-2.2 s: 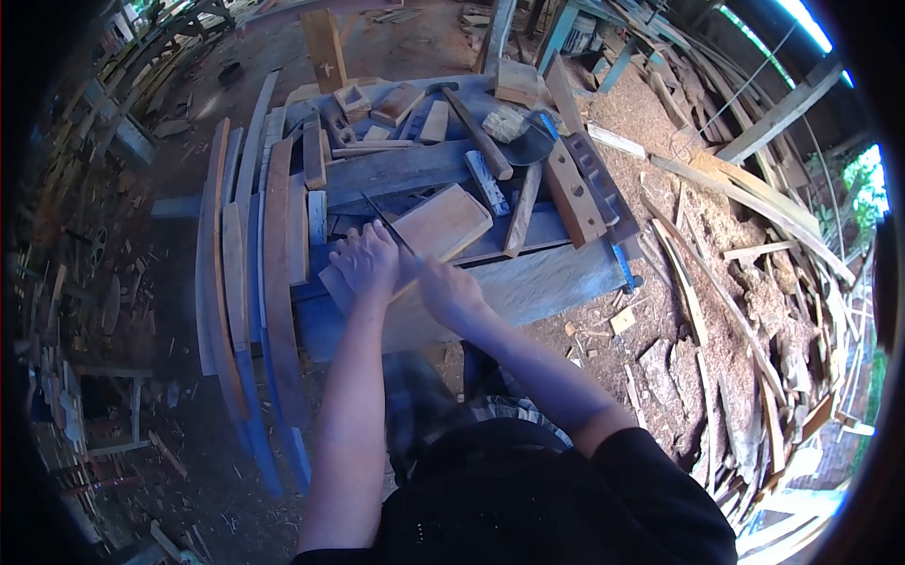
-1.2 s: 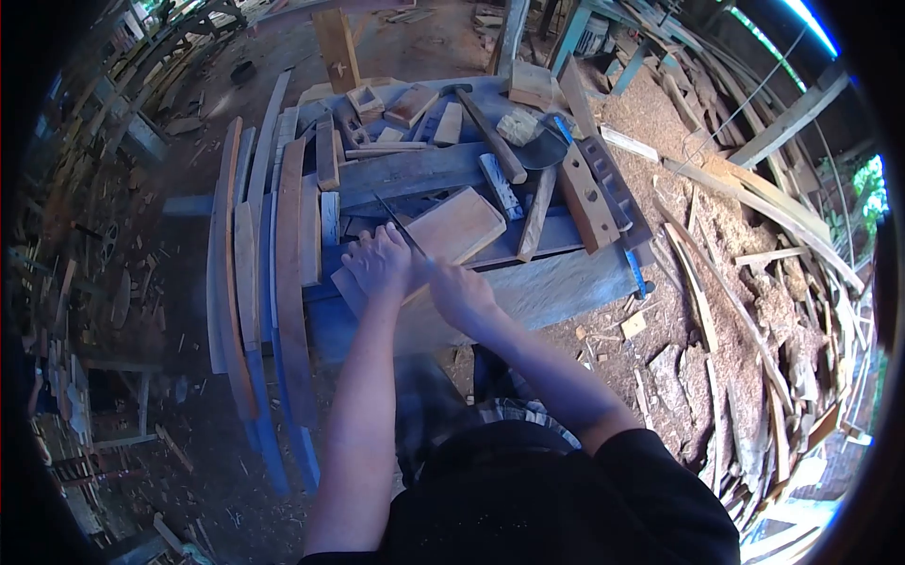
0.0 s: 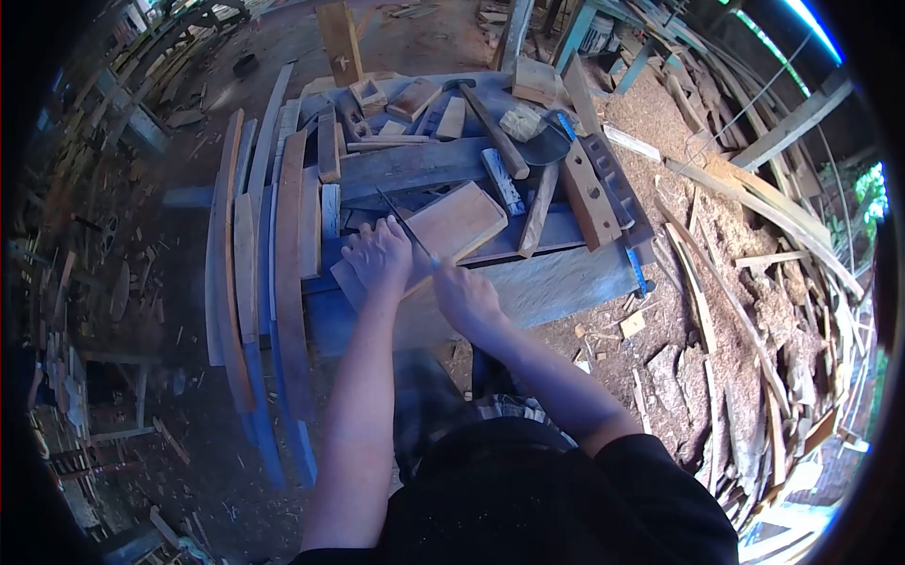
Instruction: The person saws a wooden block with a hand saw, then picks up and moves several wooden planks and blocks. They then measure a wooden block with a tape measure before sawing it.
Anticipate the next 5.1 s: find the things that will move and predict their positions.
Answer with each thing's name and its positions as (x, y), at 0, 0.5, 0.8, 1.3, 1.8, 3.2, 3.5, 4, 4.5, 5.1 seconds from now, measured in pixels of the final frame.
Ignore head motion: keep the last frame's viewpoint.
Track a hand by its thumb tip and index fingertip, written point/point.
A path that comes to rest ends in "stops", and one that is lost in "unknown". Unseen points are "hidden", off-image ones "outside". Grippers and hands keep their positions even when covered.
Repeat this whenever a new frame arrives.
hand saw with blue handle: (410, 233) (411, 236) (421, 243) (414, 238) (471, 296) (405, 224) (399, 215) (413, 233) (403, 218) (411, 233)
right hand: (442, 278)/(446, 274) (445, 282)/(450, 283) (452, 286)/(458, 289) (447, 287)/(452, 285) (502, 348)/(511, 348) (437, 269)/(445, 267) (422, 256)/(431, 252) (438, 274)/(445, 269) (432, 263)/(440, 262) (439, 276)/(445, 272)

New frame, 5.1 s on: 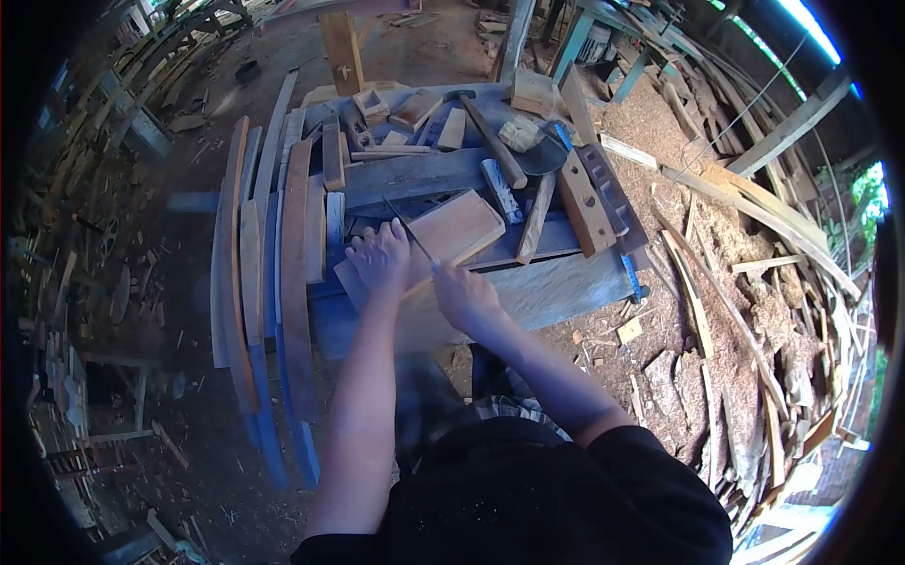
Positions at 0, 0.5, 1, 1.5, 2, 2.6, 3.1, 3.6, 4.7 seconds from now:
hand saw with blue handle: (414, 240) (415, 241) (402, 221) (414, 240) (414, 240) (409, 228) (416, 243) (416, 244) (410, 228)
right hand: (441, 281)/(446, 278) (442, 282)/(448, 281) (427, 264)/(435, 263) (438, 280)/(444, 278) (441, 284)/(445, 280) (437, 276)/(444, 274) (438, 280)/(443, 279) (440, 289)/(448, 289) (437, 265)/(451, 268)

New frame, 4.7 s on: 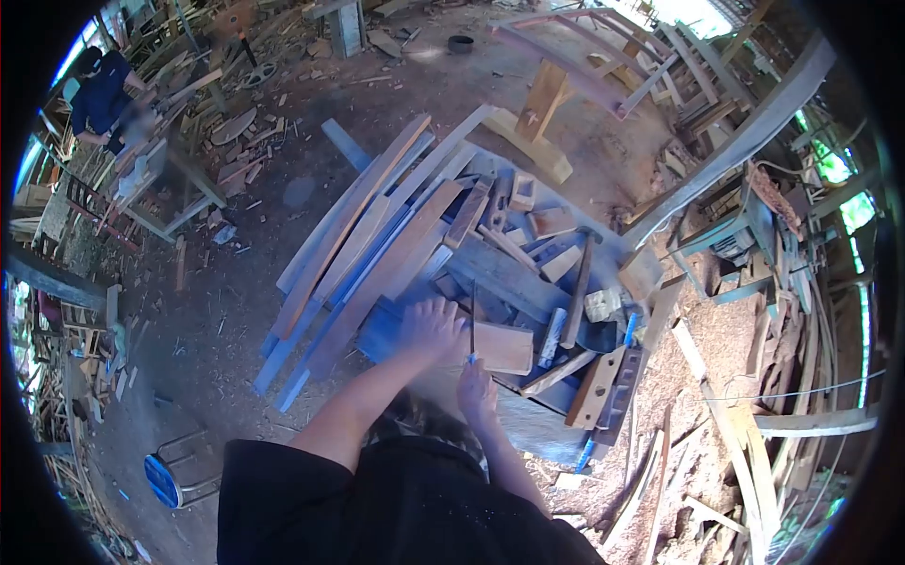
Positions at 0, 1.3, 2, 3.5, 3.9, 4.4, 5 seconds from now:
hand saw with blue handle: (472, 325) (559, 314) (556, 321) (485, 302) (477, 312) (472, 295) (483, 304)
wide reddish wooden block: (474, 343) (496, 306) (486, 303) stops
short pale wooden slat: (353, 247) (353, 247) (353, 247) (353, 247) (353, 247) (355, 250) (359, 224)
left hand: (462, 318)/(450, 308) (477, 326)/(490, 275) (473, 366)/(481, 352) (298, 273)/(286, 250) (303, 278)/(291, 254) (337, 281)/(324, 255) (337, 260)/(325, 243)
right hand: (468, 363)/(475, 368) (544, 364)/(544, 368) (553, 371)/(556, 378) (477, 348)/(482, 357) (471, 355)/(476, 364) (471, 343)/(477, 349) (479, 352)/(484, 358)

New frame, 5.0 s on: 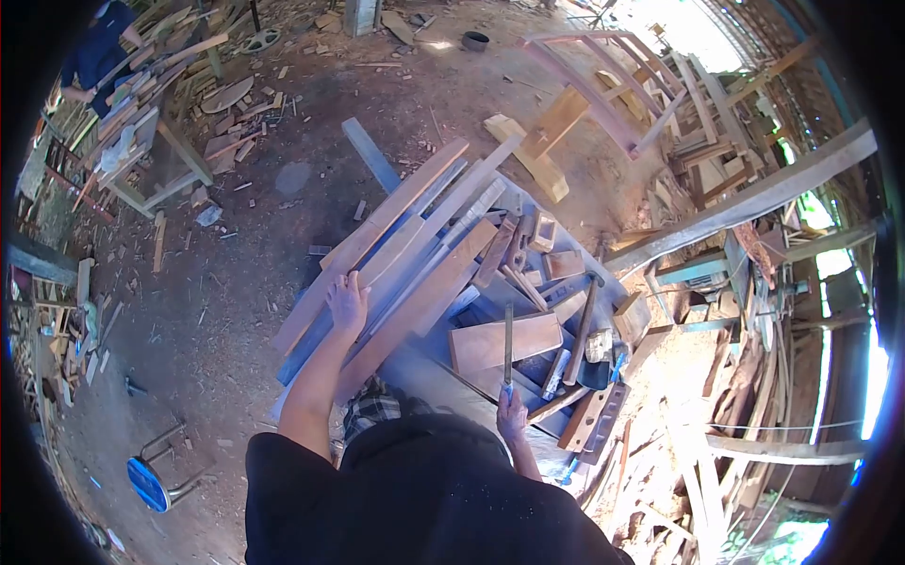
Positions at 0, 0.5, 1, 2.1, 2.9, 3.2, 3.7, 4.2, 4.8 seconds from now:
short pale wooden slat: (389, 253) (375, 259) stops
long thin gray plank: (420, 239) (420, 239) (390, 269) (389, 273) (390, 268) (394, 281) (400, 271) (429, 254) (428, 263)
flat pale gray board: hidden hidden hidden hidden hidden hidden hidden (399, 274) (388, 260)
left hand: (366, 291)/(355, 272) (362, 321)/(356, 303) (340, 345)/(346, 315) (343, 329)/(354, 339) (341, 326)/(334, 310) (354, 346)/(339, 329) (357, 318)/(355, 321) (366, 323)/(357, 321) (346, 293)/(341, 288)

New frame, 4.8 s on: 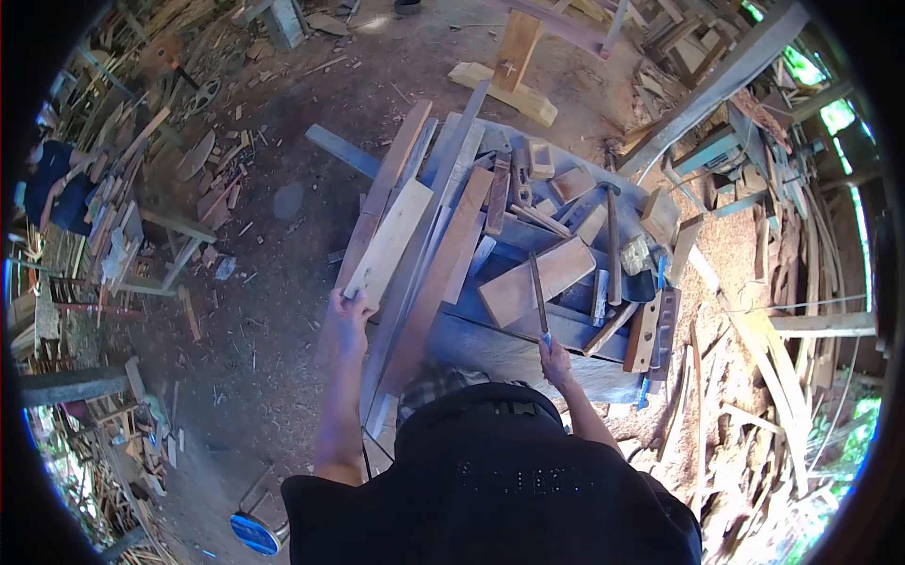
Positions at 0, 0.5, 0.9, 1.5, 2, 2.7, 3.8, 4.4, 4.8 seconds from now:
hand saw with blue handle: (540, 299) (594, 266) (606, 304) (588, 225) (595, 234) (589, 264) (584, 270) (571, 265) (568, 266)
flat pale gray board: (389, 243) (495, 265) (519, 277) (520, 277) (540, 286) stops
broad curved reddish plank: (438, 275) (438, 275) (438, 275) (438, 275) (438, 275) (447, 257) (437, 224) (463, 209) (463, 209)
left hand: (360, 290)/(354, 287) (437, 305)/(436, 288) (461, 293)/(455, 288) (460, 299)/(449, 302) (491, 307)/(479, 304) (429, 312)/(420, 294) (399, 328)/(392, 303) (413, 345)/(409, 317) (405, 348)/(400, 316)
right hand: (541, 343)/(543, 344) (583, 309)/(578, 316) (599, 331)/(593, 336) (590, 267)/(589, 259) (593, 276)/(592, 269) (585, 310)/(586, 302) (581, 318)/(583, 311) (572, 313)/(573, 305) (571, 313)/(572, 307)

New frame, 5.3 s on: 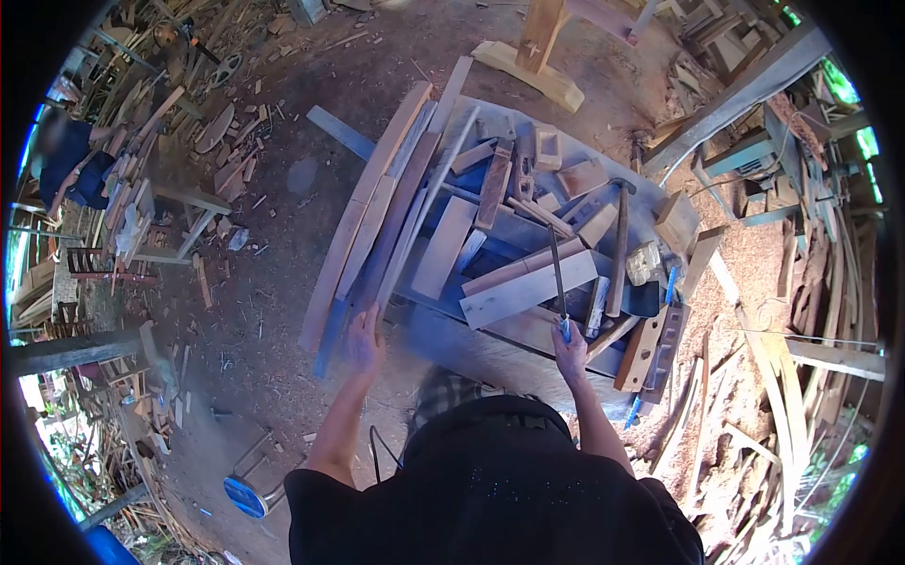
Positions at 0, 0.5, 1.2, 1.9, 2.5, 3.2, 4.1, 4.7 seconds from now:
short pale wooden slat: (365, 236) (365, 236) (365, 236) (365, 236) (389, 227) (367, 235) stops
left hand: (376, 336)/(375, 303) (378, 339)/(369, 301) (388, 339)/(387, 307) (402, 328)/(395, 300) (371, 266)/(369, 258) (416, 309)/(407, 281) (456, 269)/(438, 240) (448, 260)/(449, 248)

